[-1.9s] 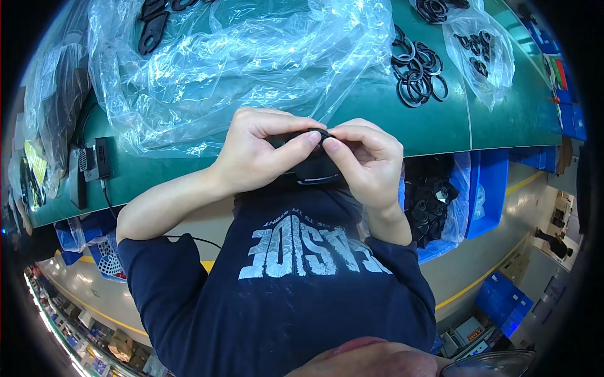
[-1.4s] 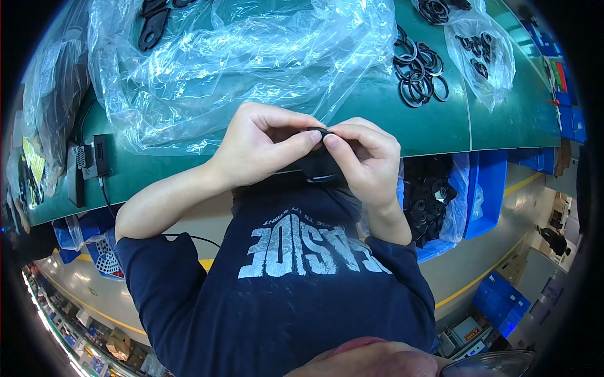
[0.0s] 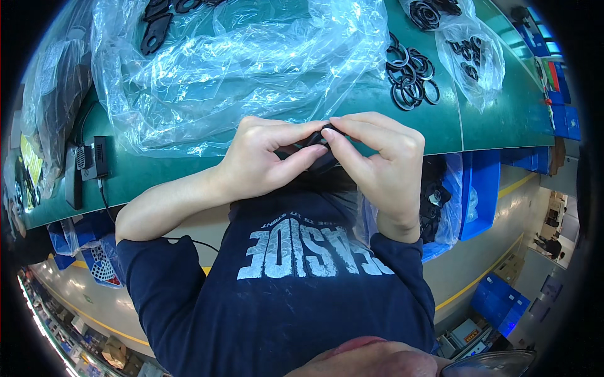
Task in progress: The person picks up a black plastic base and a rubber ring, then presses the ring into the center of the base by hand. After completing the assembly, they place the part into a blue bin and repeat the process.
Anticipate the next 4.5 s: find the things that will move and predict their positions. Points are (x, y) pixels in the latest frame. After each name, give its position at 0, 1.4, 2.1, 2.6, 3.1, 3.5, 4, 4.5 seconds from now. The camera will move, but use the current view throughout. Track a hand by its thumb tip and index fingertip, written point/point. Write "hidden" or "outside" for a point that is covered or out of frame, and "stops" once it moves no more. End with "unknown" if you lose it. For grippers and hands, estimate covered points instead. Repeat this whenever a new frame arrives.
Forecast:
black plastic base: (321, 151) (326, 148) (322, 159) (329, 154) (328, 122) (328, 129) (330, 157) (341, 181)
left hand: (318, 149)/(328, 122) (307, 125)/(319, 117) (307, 136)/(317, 129) (313, 128)/(327, 116) (312, 120)/(322, 103) (313, 128)/(324, 106) (315, 129)/(318, 140) (311, 180)/(333, 155)
right hand: (336, 130)/(339, 120) (333, 130)/(336, 123) (325, 137)/(326, 132) (327, 125)/(322, 126) (329, 122)/(329, 95) (329, 125)/(331, 99) (342, 129)/(337, 120) (353, 185)/(351, 166)

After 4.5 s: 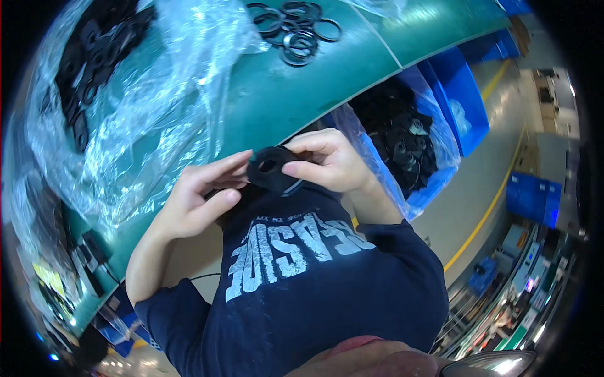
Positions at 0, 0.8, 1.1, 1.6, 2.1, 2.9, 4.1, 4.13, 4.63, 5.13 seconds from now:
black plastic base: hidden hidden hidden (127, 38) (117, 52) (197, 134) (225, 132) (225, 132) (233, 147) (230, 141)
small black ring insert: hidden hidden hidden hidden hidden outside (222, 114) (223, 113) (228, 132) (224, 127)
left hand: (234, 188)/(248, 153) (216, 165)/(228, 144) (186, 133)/(188, 104) (123, 49)/(116, 39) (110, 61)/(107, 45) (181, 122)/(187, 110) (210, 130)/(211, 105) (211, 130)/(212, 105) (218, 138)/(228, 123) (212, 130)/(223, 115)
right hand: (289, 168)/(277, 151) (368, 123)/(373, 116) (374, 125)/(378, 119) (346, 120)/(352, 106) (367, 122)/(368, 107) outside (230, 102)/(229, 90) (231, 102)/(229, 88) (239, 127)/(237, 119) (309, 46)/(309, 39)

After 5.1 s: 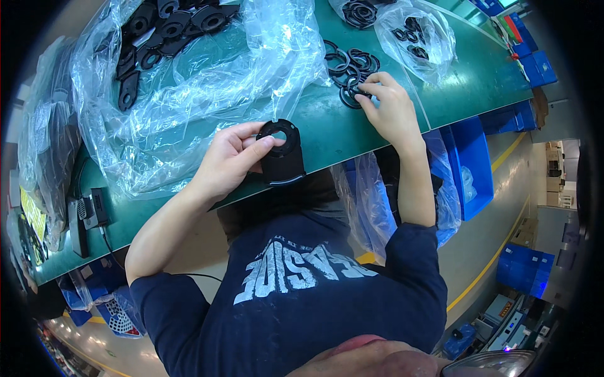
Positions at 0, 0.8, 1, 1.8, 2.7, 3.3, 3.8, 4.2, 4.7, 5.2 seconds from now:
black plastic base: (281, 153) (279, 150) (280, 150) (279, 151) (270, 140) (273, 140) (283, 141) (281, 141) (279, 145) (281, 154)
large black rubber ring: hidden hidden (374, 80) (376, 65) (317, 126) (320, 125) (279, 123) (276, 123) (280, 129) (285, 138)
small black ring insert: (279, 139) (278, 136) (279, 135) (278, 136) (268, 125) (270, 125) hidden hidden hidden hidden
left hand: (271, 137)/(280, 128) (271, 135)/(277, 127) (273, 136)/(279, 128) (271, 136)/(279, 128) (259, 124)/(267, 118) (262, 124)/(270, 119) (266, 134)/(279, 119) (268, 136)/(281, 120) (269, 135)/(283, 127) (271, 140)/(280, 134)
right hand: (363, 93)/(364, 87) (377, 80)/(377, 77) (381, 82)/(382, 74) (378, 77)/(378, 74) (324, 116)/(309, 107) (322, 135)/(323, 102) (285, 140)/(288, 103) (280, 139)/(281, 103) (282, 135)/(280, 102) (279, 129)/(274, 126)

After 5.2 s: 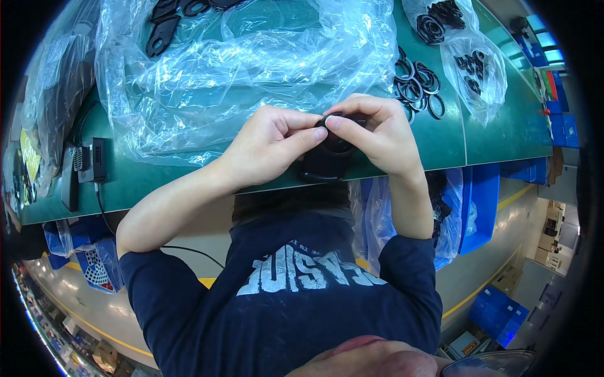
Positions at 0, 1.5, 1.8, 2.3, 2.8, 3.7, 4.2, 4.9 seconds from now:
black plastic base: (328, 151) (333, 129) (332, 131) (335, 135) (327, 129) stops
large black rubber ring: (338, 135) (343, 121) (342, 126) (344, 130) (335, 120) (335, 121) (337, 120) (327, 119)
left hand: (323, 133)/(331, 128) (321, 136)/(331, 112) (320, 140)/(331, 117) (324, 145)/(334, 123) (318, 134)/(324, 117) (317, 133)/(324, 109) (319, 134)/(326, 112) (318, 134)/(323, 118)
right hand: (334, 123)/(328, 118) (345, 132)/(357, 115) (346, 136)/(353, 128) (344, 148)/(349, 138) (333, 136)/(347, 122) (334, 134)/(340, 126) (335, 138)/(341, 129) (331, 133)/(338, 106)

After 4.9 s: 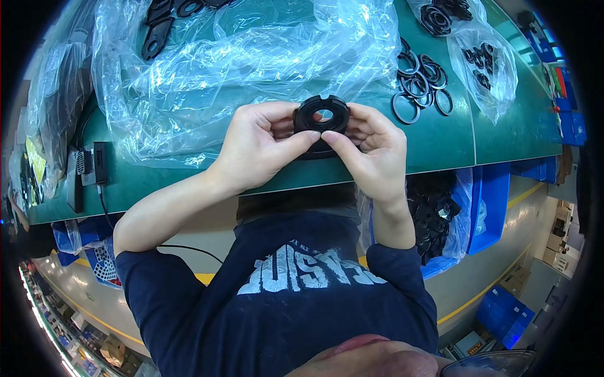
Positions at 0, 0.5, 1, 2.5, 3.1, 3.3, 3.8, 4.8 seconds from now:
large black rubber ring: (324, 118) (327, 115) (336, 127) (324, 117) (325, 115) (325, 115) (321, 109) (322, 117)
right hand: (329, 133)/(335, 104) (335, 133)/(346, 109) (332, 142)/(338, 133) (331, 137)/(338, 97) (332, 136)/(339, 97) (333, 134)/(340, 97) (339, 128)/(341, 100) (338, 132)/(347, 116)

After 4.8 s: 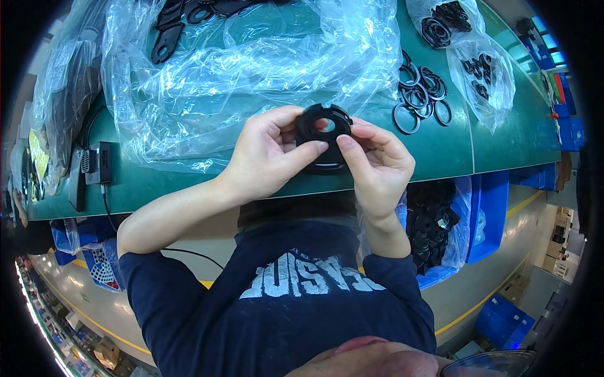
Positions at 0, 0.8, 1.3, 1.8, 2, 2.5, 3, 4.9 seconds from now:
black plastic base: (323, 138) (340, 156) (341, 183) (346, 177) (334, 135) (332, 133) (334, 136) (327, 138)
large black rubber ring: (326, 125) hidden hidden hidden (335, 128) (338, 129) (346, 135) (330, 127)
left hand: (322, 146)/(324, 121) (309, 149)/(333, 135) (313, 181)/(321, 172) (315, 175)/(327, 164) (318, 153)/(322, 127) (319, 146)/(324, 121) (321, 149)/(326, 126) (320, 149)/(322, 129)
right hand: (341, 140)/(350, 125) (352, 149)/(359, 136) (354, 193)/(363, 184) (356, 174)/(366, 159) (350, 144)/(366, 121) (342, 147)/(356, 124) (339, 153)/(344, 139) (335, 145)/(337, 112)

